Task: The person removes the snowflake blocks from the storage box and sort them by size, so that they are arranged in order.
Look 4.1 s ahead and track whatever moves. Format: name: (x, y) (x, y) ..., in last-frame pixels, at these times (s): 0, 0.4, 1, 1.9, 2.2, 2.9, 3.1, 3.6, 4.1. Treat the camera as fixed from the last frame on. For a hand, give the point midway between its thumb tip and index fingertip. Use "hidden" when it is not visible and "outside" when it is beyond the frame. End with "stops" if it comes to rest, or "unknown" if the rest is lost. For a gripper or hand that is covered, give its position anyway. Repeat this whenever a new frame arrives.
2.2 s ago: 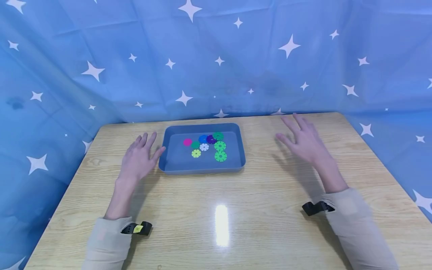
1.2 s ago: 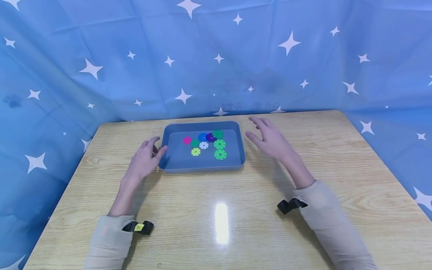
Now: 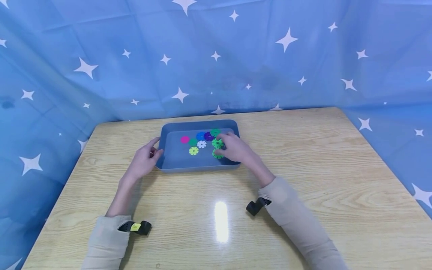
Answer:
light green snowflake block: (217, 154) (217, 153) (217, 155) (222, 141) (230, 134) (250, 133) (250, 136) (247, 139) (246, 141)
right hand: (220, 146) (219, 150) (220, 155) (228, 139) (238, 133) (258, 131) (258, 135) (256, 139) (257, 132)

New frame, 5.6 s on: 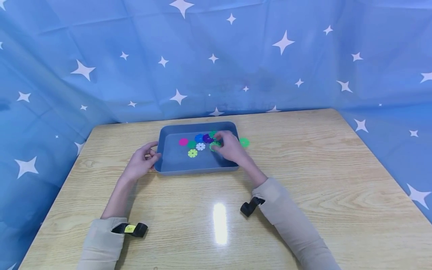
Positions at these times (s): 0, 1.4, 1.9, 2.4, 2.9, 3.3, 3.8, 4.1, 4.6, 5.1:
light green snowflake block: (215, 147) (219, 139) (231, 130) (243, 130) (256, 137) (256, 140) stops
right hand: (217, 143) (222, 137) (234, 127) (249, 127) (262, 134) (265, 138) (263, 139) (263, 137) (259, 127) (241, 127)

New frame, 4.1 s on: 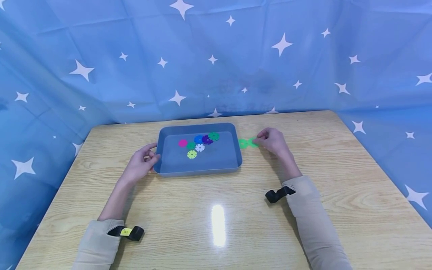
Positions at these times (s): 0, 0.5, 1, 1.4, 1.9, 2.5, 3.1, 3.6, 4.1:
large dark green snowflake block: (214, 137) (214, 137) (214, 137) (214, 137) (213, 136) (216, 140) (216, 136) (225, 131) (246, 130)
right hand: (262, 139) (258, 128) (240, 128) (224, 134) (217, 136) (218, 142) (218, 139) (230, 131) (250, 127)

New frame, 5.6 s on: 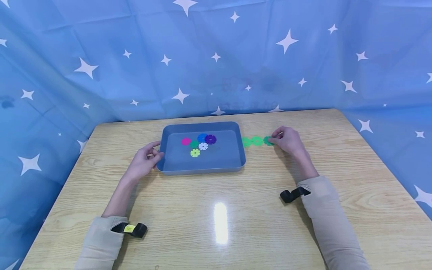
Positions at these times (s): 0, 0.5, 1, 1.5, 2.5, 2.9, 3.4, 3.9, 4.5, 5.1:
purple snowflake block: (211, 140) (211, 140) (211, 140) (211, 140) (210, 139) (212, 140) (216, 138) (231, 131) (262, 130) (283, 138)
right hand: (276, 138) (277, 134) (267, 127) (243, 129) (215, 136) (216, 139) (221, 134) (237, 128) (268, 127) (290, 135)

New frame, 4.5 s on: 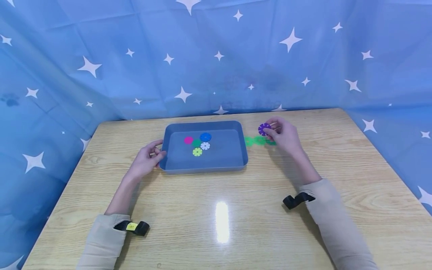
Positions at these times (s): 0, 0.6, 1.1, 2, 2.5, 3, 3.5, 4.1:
purple snowflake block: (265, 130) (286, 138) stops
right hand: (271, 126) (293, 135) (291, 137) (291, 134) (278, 131) (254, 129) (226, 130) (209, 134)

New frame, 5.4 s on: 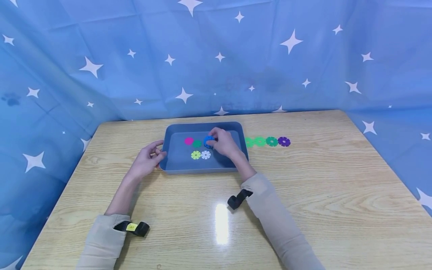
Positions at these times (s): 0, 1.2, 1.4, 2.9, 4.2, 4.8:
blue snowflake block: (209, 142) (237, 129) (247, 129) (298, 138) (296, 141) (295, 142)
right hand: (213, 139) (242, 131) (250, 130) (304, 135) (305, 137) (293, 130)

